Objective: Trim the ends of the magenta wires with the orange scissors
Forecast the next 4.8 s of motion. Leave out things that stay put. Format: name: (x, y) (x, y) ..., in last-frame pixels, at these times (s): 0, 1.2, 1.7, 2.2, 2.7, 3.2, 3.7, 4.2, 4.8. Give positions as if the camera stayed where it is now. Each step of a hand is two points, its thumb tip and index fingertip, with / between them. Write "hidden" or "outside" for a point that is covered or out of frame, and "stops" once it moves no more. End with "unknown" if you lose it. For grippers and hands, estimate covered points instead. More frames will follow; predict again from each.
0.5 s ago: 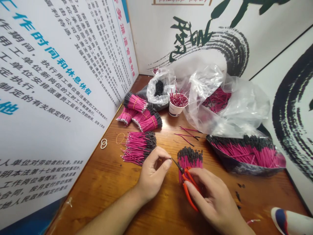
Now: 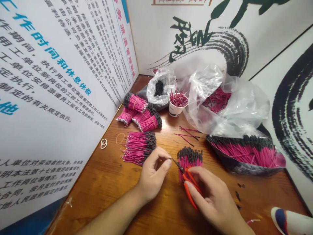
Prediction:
orange scissors: (187, 179) (188, 178) (187, 178) (194, 177) (200, 173) (201, 172) (200, 171) (200, 172) (195, 174)
magenta wire with black tip: hidden hidden hidden hidden hidden hidden hidden (174, 162) (171, 169)
left hand: (170, 159)/(170, 162) (169, 158)/(170, 163) (169, 158)/(171, 164) (161, 156)/(165, 158) (168, 165)/(172, 166) (181, 178)/(183, 180) (176, 172)/(179, 175) (174, 171)/(173, 172) (169, 173)/(167, 180)
right hand: (187, 182)/(185, 179) (189, 182)/(186, 178) (187, 182)/(185, 178) (192, 177)/(191, 171) (199, 168)/(200, 165) (200, 168)/(199, 164) (198, 166)/(198, 163) (198, 168)/(198, 165) (193, 173)/(192, 168)

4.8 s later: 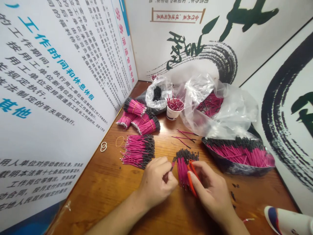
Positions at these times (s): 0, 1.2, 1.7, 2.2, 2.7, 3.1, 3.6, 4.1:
orange scissors: (191, 175) (186, 179) (186, 179) (186, 179) (184, 180) (185, 179) stops
magenta wire with black tip: (169, 170) (165, 160) stops
left hand: (167, 174)/(165, 180) (167, 161)/(172, 165) (168, 161)/(173, 163) (167, 159)/(172, 162) (167, 160)/(172, 162) stops
right hand: (189, 173)/(189, 169) (186, 182)/(184, 177) (186, 183)/(184, 177) (185, 183)/(184, 177) (185, 183)/(182, 177) (185, 183)/(183, 178) (185, 183)/(183, 178) (187, 182)/(185, 176)

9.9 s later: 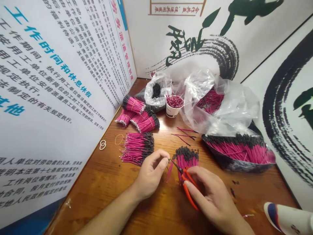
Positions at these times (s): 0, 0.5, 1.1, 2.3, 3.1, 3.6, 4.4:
orange scissors: (186, 179) (187, 178) (186, 179) (190, 177) (188, 176) (189, 174) (192, 173)
magenta wire with black tip: (164, 157) (164, 157) (163, 157) (162, 157) (163, 165) (149, 151) hidden
left hand: (169, 157)/(168, 165) (169, 157)/(169, 165) (169, 156)/(168, 164) (169, 157)/(166, 161) (173, 168)/(170, 169) (153, 148)/(155, 148) (172, 168)/(170, 168)
right hand: (186, 181)/(185, 182) (185, 182)/(184, 180) (185, 182)/(184, 183) (187, 174)/(187, 174) (185, 174)/(185, 175) (185, 173)/(186, 173) (189, 169)/(190, 168)

